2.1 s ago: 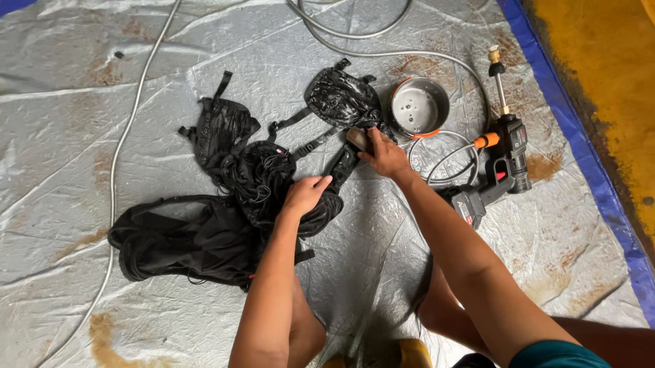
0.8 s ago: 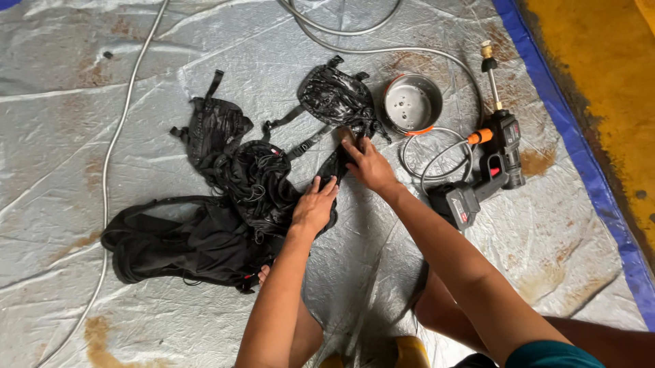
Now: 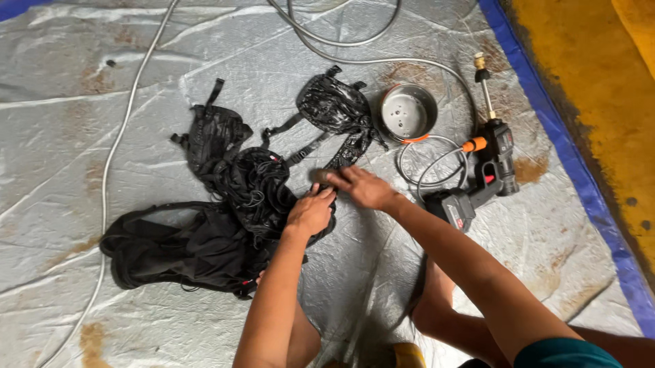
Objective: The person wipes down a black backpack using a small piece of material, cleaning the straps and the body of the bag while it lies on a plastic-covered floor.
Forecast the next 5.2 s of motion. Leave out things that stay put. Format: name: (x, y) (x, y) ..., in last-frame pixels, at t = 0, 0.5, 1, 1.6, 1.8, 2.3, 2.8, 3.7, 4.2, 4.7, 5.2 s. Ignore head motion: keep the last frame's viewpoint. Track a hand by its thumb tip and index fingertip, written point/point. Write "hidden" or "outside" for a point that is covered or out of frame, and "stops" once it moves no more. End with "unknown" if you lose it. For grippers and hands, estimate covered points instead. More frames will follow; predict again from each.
small brown scrub brush: (325, 177) (325, 173) (354, 141) (349, 175) (359, 187) (360, 195) (359, 199) (350, 168) (337, 188) (358, 154) (356, 155)
left hand: (329, 209)/(336, 194) (330, 210)/(336, 194) (330, 209)/(334, 193) (331, 202)/(333, 183) (335, 212)/(333, 185) (342, 215)/(328, 189) (337, 213)/(327, 187) (331, 220)/(324, 190) stops
right hand: (348, 189)/(328, 175) (341, 184)/(324, 169) (366, 163)/(355, 139) (352, 195)/(348, 170) (362, 207)/(358, 183) (365, 214)/(361, 191) (364, 217)/(361, 194) (355, 189)/(348, 165) (346, 206)/(333, 186) (362, 177)/(360, 153) (367, 177)/(358, 152)

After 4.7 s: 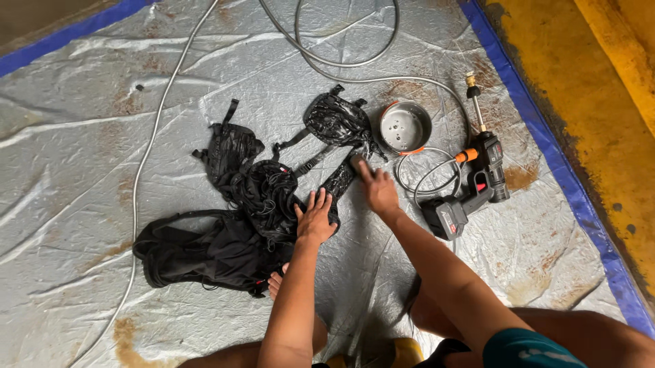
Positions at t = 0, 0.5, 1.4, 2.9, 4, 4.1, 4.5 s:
small brown scrub brush: (359, 164) (357, 164) (366, 151) (338, 163) (333, 169) (337, 161) (331, 182)
left hand: (336, 224)/(330, 196) (335, 224)/(329, 196) (335, 223)/(330, 195) (311, 191)/(307, 178) (334, 212)/(334, 198) stops
right hand: (364, 185)/(361, 162) (368, 184)/(359, 162) (368, 173)/(365, 148) (339, 180)/(348, 162) (337, 184)/(337, 181) (339, 177)/(334, 159) (340, 192)/(328, 179)

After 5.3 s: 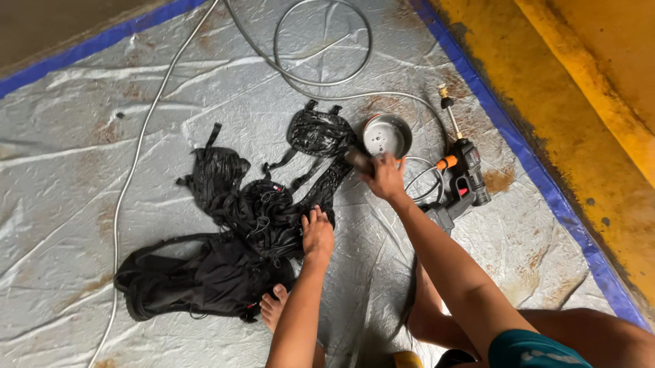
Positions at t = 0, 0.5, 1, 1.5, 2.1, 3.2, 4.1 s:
small brown scrub brush: (360, 162) (381, 155) (361, 160) (320, 196) (326, 185) (318, 198) (323, 189)
left hand: (325, 225)/(323, 213) (324, 225)/(322, 214) (323, 227)/(323, 215) (323, 230)/(324, 216) (326, 231)/(326, 217) (308, 227)/(304, 206) (313, 228)/(314, 213)
right hand: (362, 178)/(370, 162) (375, 165)/(391, 158) (360, 176)/(372, 162) (334, 203)/(324, 189) (334, 201)/(326, 183) (325, 209)/(315, 195) (324, 199)/(312, 187)

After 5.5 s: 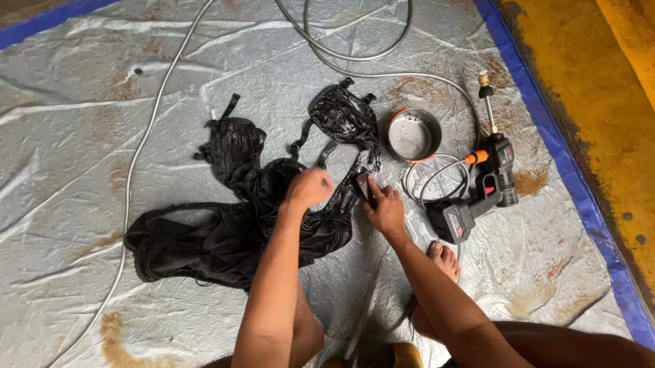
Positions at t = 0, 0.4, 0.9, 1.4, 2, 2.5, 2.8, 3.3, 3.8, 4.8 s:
small brown scrub brush: (365, 186) (365, 185) (405, 132) (393, 139) (332, 165) (332, 169) (332, 170) (339, 159) (339, 156) (345, 151)
left hand: (328, 189)/(332, 188) (333, 189)/(326, 174) (331, 189)/(322, 182) (324, 195)/(321, 172) (328, 207)/(323, 178) (328, 209)/(322, 179) (328, 208)/(322, 178) (315, 209)/(318, 184) (318, 204)/(326, 181) (322, 207)/(329, 185)
right hand: (364, 204)/(369, 177) (364, 204)/(368, 177) (405, 145)/(418, 135) (384, 150)/(399, 136) (339, 177)/(329, 163) (337, 183)/(325, 167) (348, 172)/(339, 152) (345, 179)/(338, 158) (345, 175)/(339, 151) (348, 170)/(344, 149)

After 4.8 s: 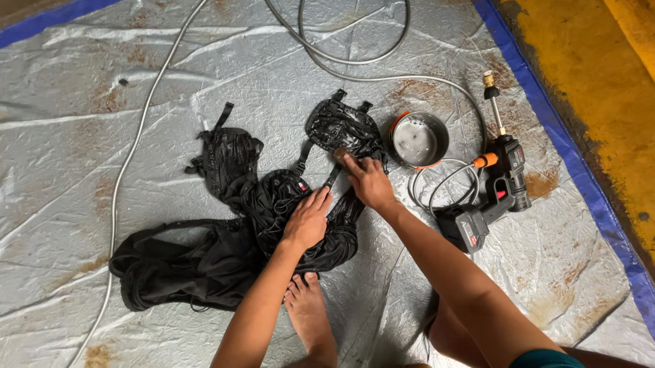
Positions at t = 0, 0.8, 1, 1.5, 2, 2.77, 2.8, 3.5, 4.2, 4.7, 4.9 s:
small brown scrub brush: (345, 158) (341, 170) (336, 183) (336, 165) (349, 159) (341, 166) (345, 162) (347, 159) (340, 153) (342, 149) (326, 176)
left hand: (323, 219)/(330, 195) (324, 219)/(328, 199) (324, 219)/(328, 199) (325, 220)/(329, 200) (325, 220)/(329, 200) (325, 220)/(329, 200) (325, 220)/(329, 200) (330, 222)/(330, 198) (345, 230)/(325, 204) (352, 234)/(326, 204) (354, 234)/(328, 204)
right hand: (349, 179)/(344, 157) (349, 187)/(338, 168) (345, 199)/(331, 180) (343, 184)/(335, 163) (354, 178)/(349, 156) (351, 183)/(342, 164) (353, 180)/(345, 160) (355, 178)/(347, 156) (345, 178)/(339, 158) (354, 168)/(344, 149) (338, 194)/(326, 177)

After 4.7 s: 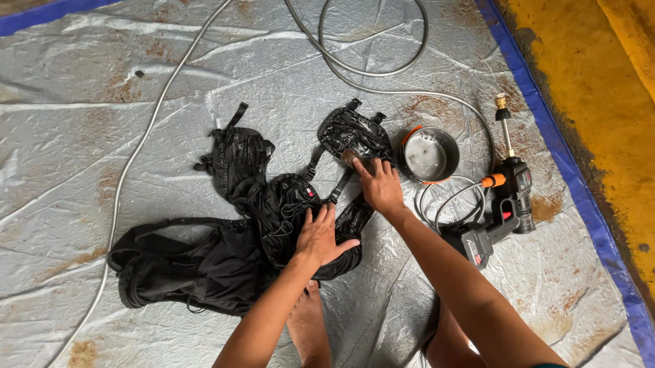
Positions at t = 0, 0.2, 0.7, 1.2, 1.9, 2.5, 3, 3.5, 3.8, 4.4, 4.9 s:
small brown scrub brush: (352, 159) (334, 185) (354, 156) (359, 155) (343, 176) (349, 174) (356, 161) (359, 158) (340, 190) (338, 191) (336, 195)
right hand: (362, 178)/(354, 159) (345, 203)/(334, 186) (363, 176)/(355, 158) (370, 176)/(362, 158) (355, 192)/(342, 176) (358, 190)/(348, 172) (359, 187)/(354, 164) (365, 182)/(358, 162) (354, 205)/(344, 192) (352, 206)/(341, 193) (348, 213)/(338, 197)

